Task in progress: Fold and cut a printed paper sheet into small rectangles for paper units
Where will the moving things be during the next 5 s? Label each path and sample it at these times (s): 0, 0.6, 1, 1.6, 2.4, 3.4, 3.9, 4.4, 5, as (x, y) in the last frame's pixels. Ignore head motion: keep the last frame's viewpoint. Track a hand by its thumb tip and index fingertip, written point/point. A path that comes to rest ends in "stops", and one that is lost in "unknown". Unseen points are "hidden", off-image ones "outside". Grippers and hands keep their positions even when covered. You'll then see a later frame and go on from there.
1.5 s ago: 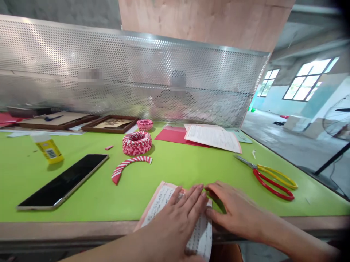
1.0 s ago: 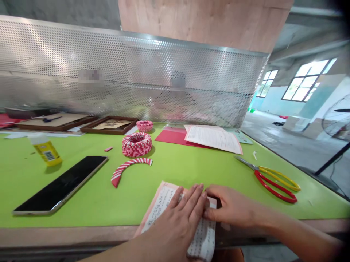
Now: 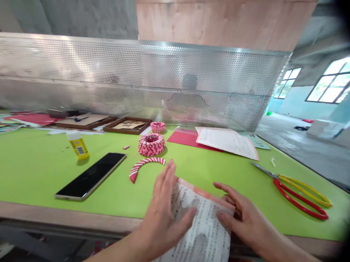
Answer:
printed paper sheet with pink border: (198, 227) (196, 180) (199, 158) (199, 165) (197, 164) (207, 171) (194, 147) (199, 152) (196, 148)
left hand: (188, 207)/(175, 167) (183, 166)/(189, 170) (189, 147)/(194, 150) (189, 156)/(194, 159) (188, 159)/(193, 158) (186, 159)/(190, 157) (177, 146)/(179, 143) (182, 153)/(187, 149) (184, 150)/(183, 142)
right hand: (218, 210)/(214, 186) (228, 149)/(224, 138) (209, 153)/(206, 154) (209, 158)/(204, 155) (210, 158)/(206, 162) unknown

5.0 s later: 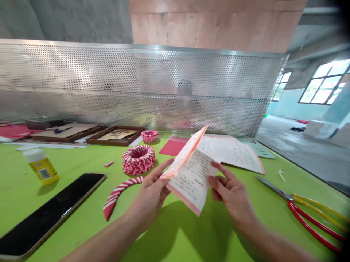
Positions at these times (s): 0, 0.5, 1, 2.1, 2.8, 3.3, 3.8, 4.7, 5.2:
printed paper sheet with pink border: (190, 169) (195, 175) (197, 177) (199, 174) (192, 174) (194, 174) (199, 184) (193, 203) (191, 204)
left hand: (175, 173)/(174, 160) (174, 183)/(182, 167) (178, 184)/(187, 183) (180, 183)/(184, 172) (171, 174)/(177, 170) (177, 173)/(184, 171) (179, 161)/(187, 159) (186, 186)/(192, 185) (184, 186)/(191, 183)
right hand: (210, 177)/(213, 163) (215, 177)/(204, 176) (213, 179)/(206, 178) (212, 175)/(205, 174) (213, 186)/(201, 175) (213, 177)/(208, 171) (210, 157)/(208, 163) (205, 176)/(204, 182) (206, 176)/(203, 181)

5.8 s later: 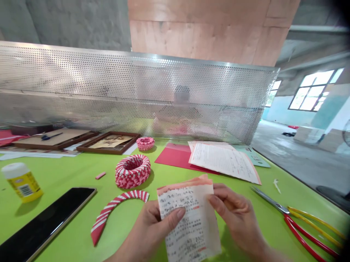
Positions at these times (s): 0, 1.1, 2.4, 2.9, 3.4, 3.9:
printed paper sheet with pink border: (189, 220) (193, 221) (196, 232) (200, 221) (193, 207) (195, 204)
left hand: (186, 212)/(192, 214) (188, 211)/(196, 206) (193, 215)/(198, 206) (188, 213)/(194, 210) (183, 204)/(188, 204) (176, 198)/(175, 212)
right hand: (210, 200)/(207, 201) (213, 194)/(215, 179) (202, 194)/(201, 203) (207, 187)/(203, 192) (196, 204)/(190, 195) (199, 199)/(194, 194)

